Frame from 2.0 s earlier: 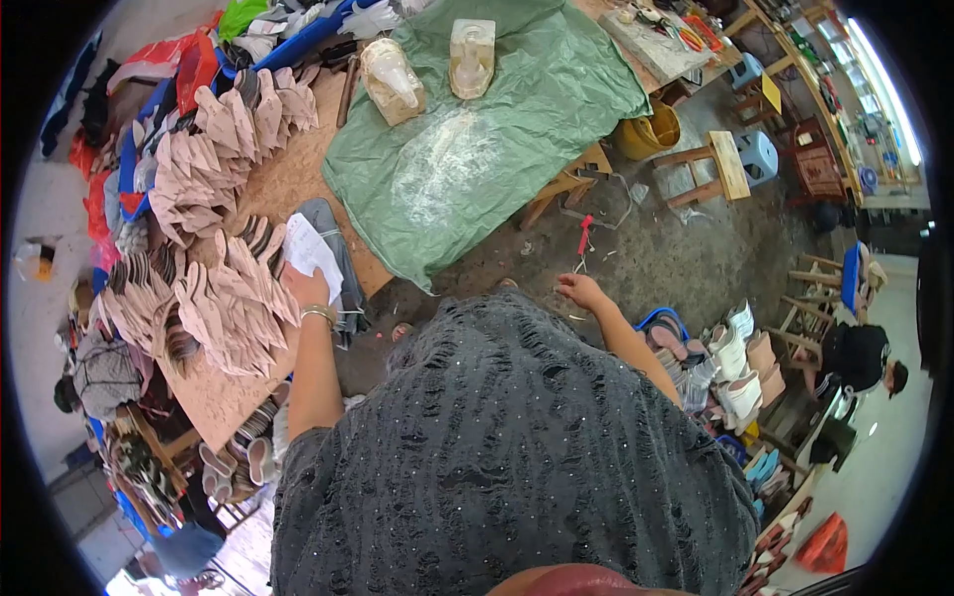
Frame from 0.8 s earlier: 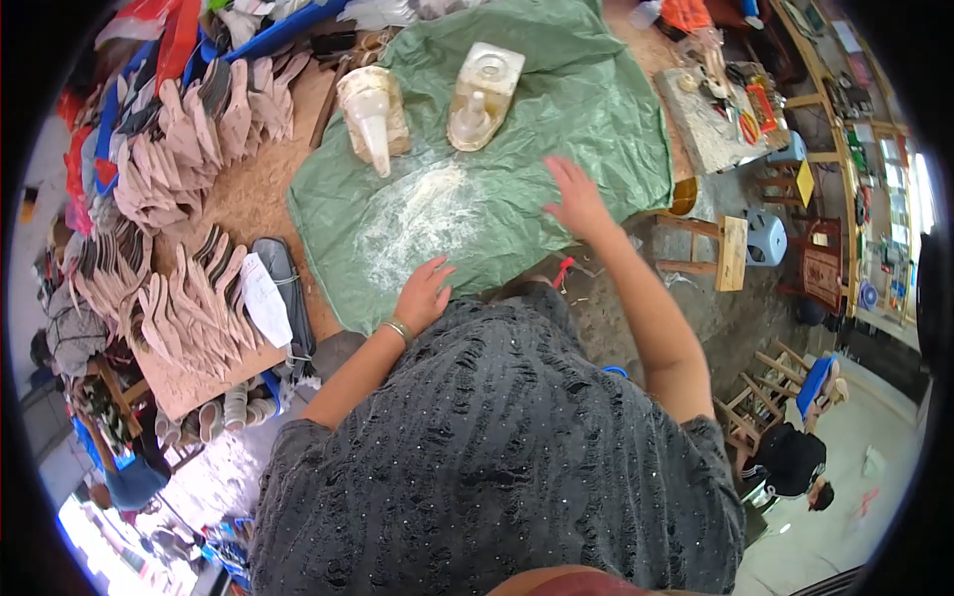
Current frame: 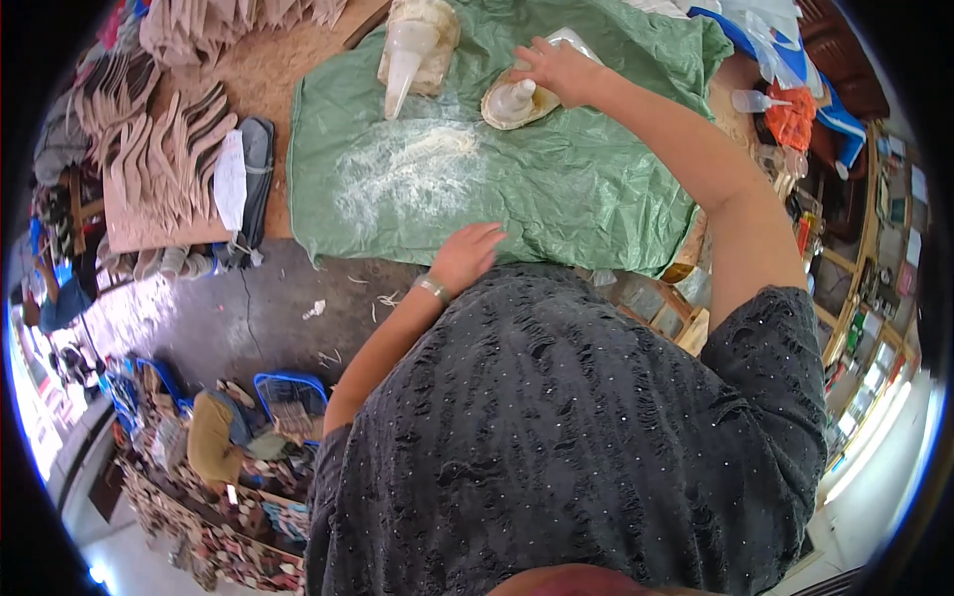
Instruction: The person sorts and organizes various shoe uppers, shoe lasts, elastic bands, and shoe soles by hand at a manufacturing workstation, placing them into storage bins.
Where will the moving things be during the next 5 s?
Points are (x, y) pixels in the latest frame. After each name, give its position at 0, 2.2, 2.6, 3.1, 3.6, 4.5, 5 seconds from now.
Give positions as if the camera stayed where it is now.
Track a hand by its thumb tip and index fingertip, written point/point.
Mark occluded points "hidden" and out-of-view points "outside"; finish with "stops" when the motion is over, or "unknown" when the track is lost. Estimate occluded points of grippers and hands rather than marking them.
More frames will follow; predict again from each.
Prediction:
cream glue pot with spout: (537, 82) (776, 152) (764, 144) (766, 144) (745, 151) (741, 157) (741, 157)
green woven plastic sheet: (499, 149) (534, 133) (524, 115) (514, 132) (528, 142) (493, 155) (495, 145)
left hand: (489, 255)/(502, 232) (508, 235)/(508, 232) (433, 248)/(436, 245) (423, 242)/(422, 226) (577, 240)/(595, 228) (523, 253)/(534, 251) (529, 257)/(559, 233)
right hand: (567, 91)/(509, 75) (756, 167)/(782, 166) (743, 156)/(769, 158) (742, 154)/(767, 156) (716, 161)/(738, 163) (688, 180)/(724, 186) (686, 118)/(703, 101)

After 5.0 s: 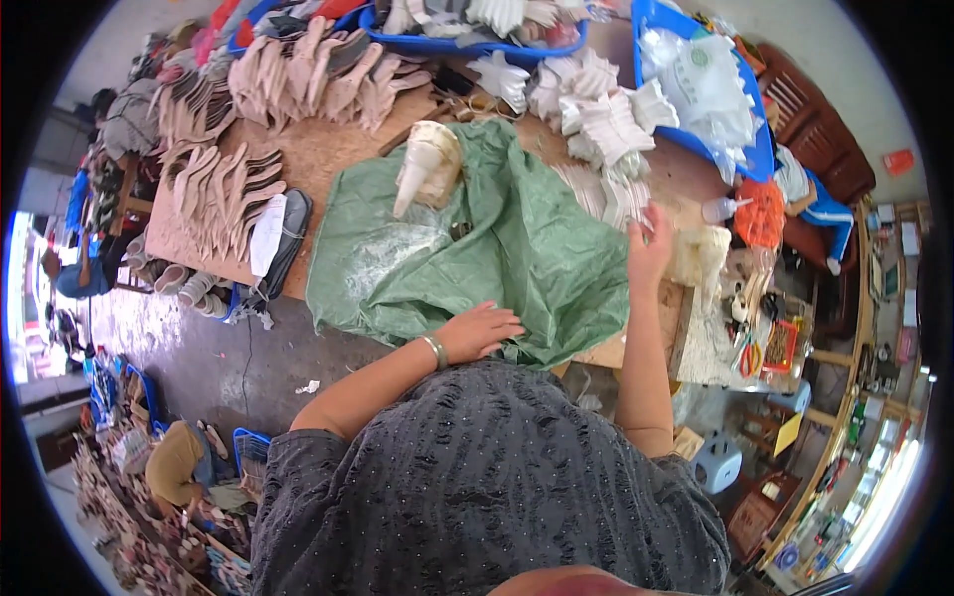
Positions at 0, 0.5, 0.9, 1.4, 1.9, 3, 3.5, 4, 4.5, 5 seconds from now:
white tote bag with green logo: (704, 82) (704, 82) (704, 82) (704, 82) (704, 82) (704, 82) (698, 81) (730, 113) (798, 192) (828, 317)
left hand: (494, 350)/(520, 330) (438, 343)/(442, 322) (443, 336)/(448, 318) (451, 313)/(455, 299) (440, 316)/(444, 304) (428, 323)/(433, 309) (424, 329)/(426, 317) (422, 322)/(430, 308) (441, 310)/(448, 298) (448, 324)/(456, 310)
right hand: (635, 223)/(650, 205) (551, 258)/(550, 260) (580, 227)/(573, 218) (616, 196)/(617, 186) (627, 146)/(645, 159) (594, 118)/(641, 123) (712, 89)/(730, 121) (754, 83)/(763, 87) (896, 179)/(894, 171) (888, 336)/(885, 324)

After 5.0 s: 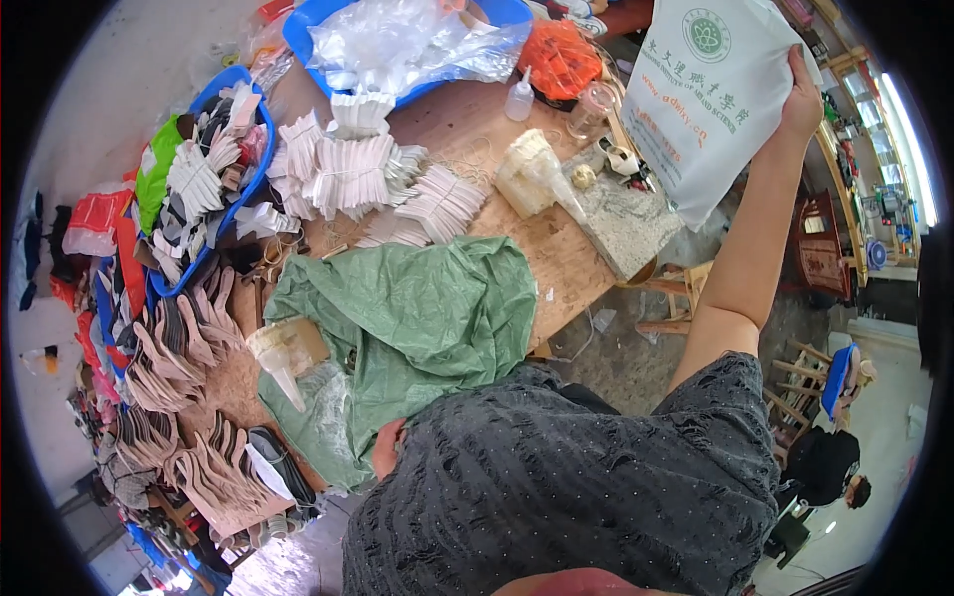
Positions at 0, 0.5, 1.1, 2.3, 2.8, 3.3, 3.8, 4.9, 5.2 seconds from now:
white tote bag with green logo: (705, 97) (703, 186) (674, 137) (486, 107) (506, 82) stops
bunch of clear plastic bags: (405, 42) (405, 42) (405, 42) (405, 42) (405, 42) (368, 49) (378, 45) stops
left hand: (406, 435)/(402, 421) (428, 440)/(424, 423) (432, 441)/(428, 429) (423, 416)/(418, 403) (408, 420)/(402, 408) (416, 434)/(413, 421) (419, 431)/(413, 417) (414, 420)/(413, 410) (411, 417)/(409, 407)
right hand: (793, 50)/(777, 37) (775, 139)/(763, 127) (751, 52)/(734, 45) (479, 172)/(467, 163) outside (381, 53)/(398, 33) (429, 16)/(458, 8) (531, 1)/outside outside

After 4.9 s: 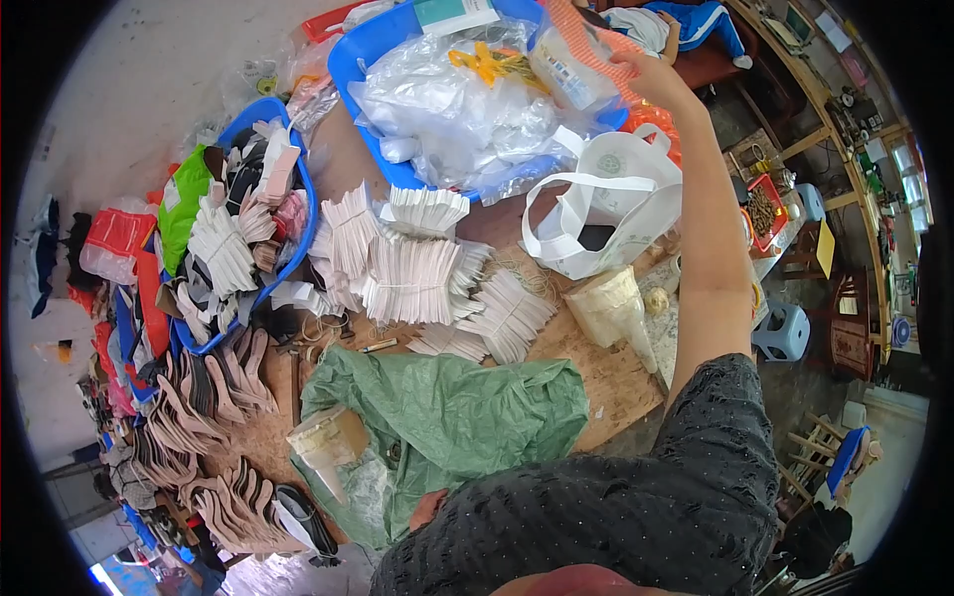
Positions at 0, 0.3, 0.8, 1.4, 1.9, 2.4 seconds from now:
right hand: (632, 83)/(610, 56) (628, 69)/(608, 37) (642, 65)/(637, 53) (625, 82)/(639, 70) (623, 62)/(636, 59) (631, 55)/(649, 19)

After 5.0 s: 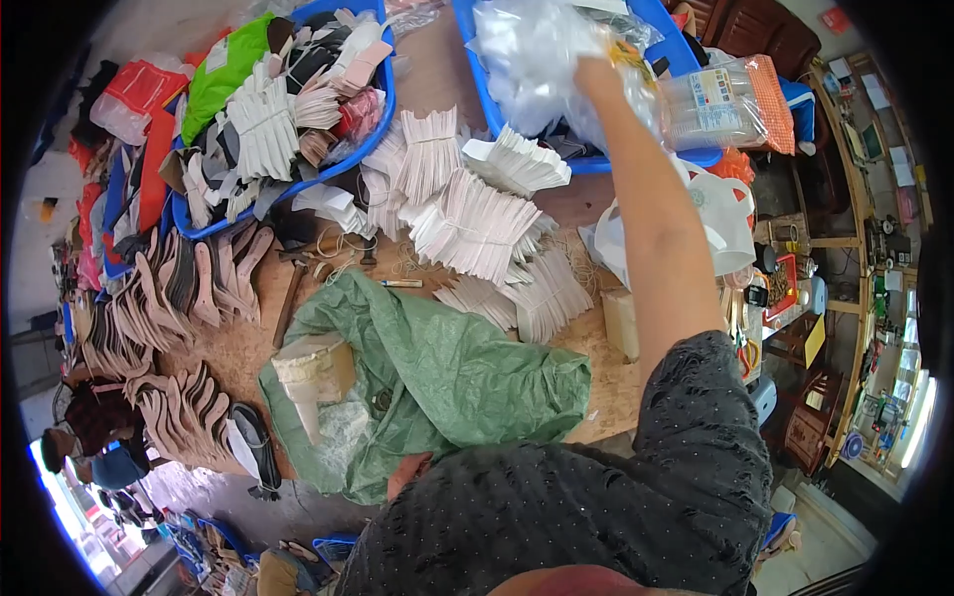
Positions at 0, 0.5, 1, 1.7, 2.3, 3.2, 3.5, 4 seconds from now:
bunch of clear plastic bags: (555, 63) (566, 43) (557, 35) (545, 50) (466, 43) stops
small bundle of white shoe pieces: (516, 161) (516, 161) (516, 161) (516, 161) (529, 176) hidden hidden hidden
large bundle of pale pink shoe pieces: (474, 225) (474, 225) (474, 225) (474, 225) (474, 225) (474, 225) (455, 220) (467, 225)
left hand: (427, 466)/(427, 457) (431, 463)/(429, 448) (438, 466)/(434, 451) (432, 463)/(430, 453) (431, 464)/(429, 451) (428, 478)/(426, 464) (431, 424)/(433, 411) (425, 333)/(425, 326)
right hand: (578, 70)/(575, 69) (546, 90)/(534, 40) (554, 51)/(548, 30) (534, 35)/outside (550, 175)/(525, 145) (443, 197)/(516, 160) (454, 207)/(505, 159) (521, 221)/(539, 209)

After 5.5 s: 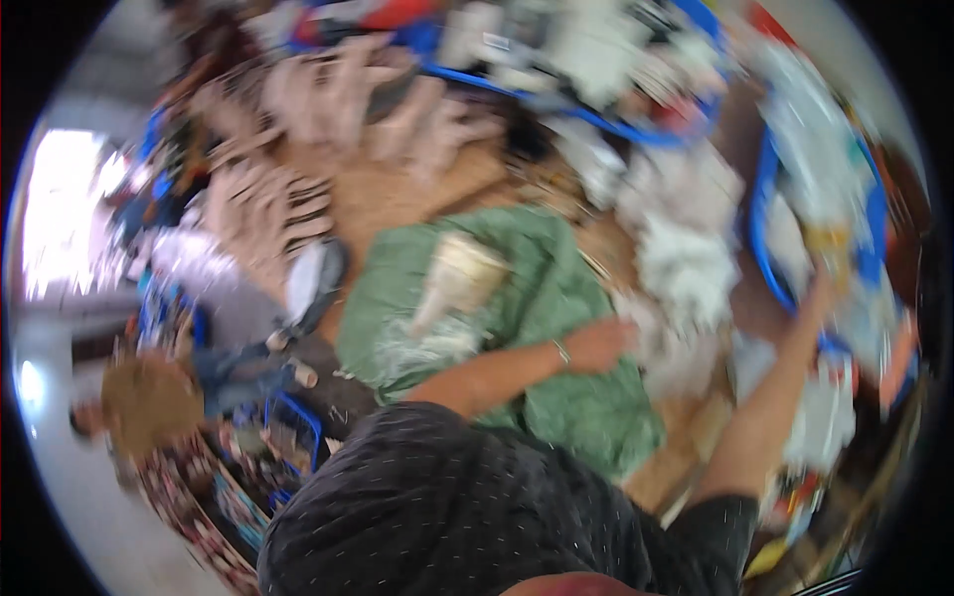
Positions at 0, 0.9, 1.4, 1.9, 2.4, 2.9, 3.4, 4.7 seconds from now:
bundle of pale pink shoe pieces: (701, 186) (701, 186) (667, 161) (675, 184) (785, 202) (790, 212) stops
thin bundle of white shoe pieces: (589, 159) (589, 159) (589, 159) (581, 161) (582, 164) (757, 238) (812, 243) hidden
large bundle of off-white shoe pieces: (693, 283) (693, 283) (693, 283) (693, 283) (693, 283) (693, 283) (693, 283) (803, 265)
bundle of white shoe pieces: (666, 256) (666, 256) (666, 256) (666, 256) (666, 256) (666, 256) (666, 256) (752, 200)
left hand: (612, 361)/(630, 342) (731, 297)/(750, 246) (677, 229)/(661, 184) (599, 148)/(598, 161) (612, 169)/(570, 161) (729, 281)/(725, 224) (623, 237)/(607, 204) (741, 218)/(724, 183)
right hand: (828, 260)/(837, 259) (807, 249)/(812, 238) (661, 163)/(707, 138) (659, 214)/(706, 180) (772, 206)/(802, 214) (762, 266)/(754, 229) (801, 238)/(826, 241) (813, 277)/(827, 271)

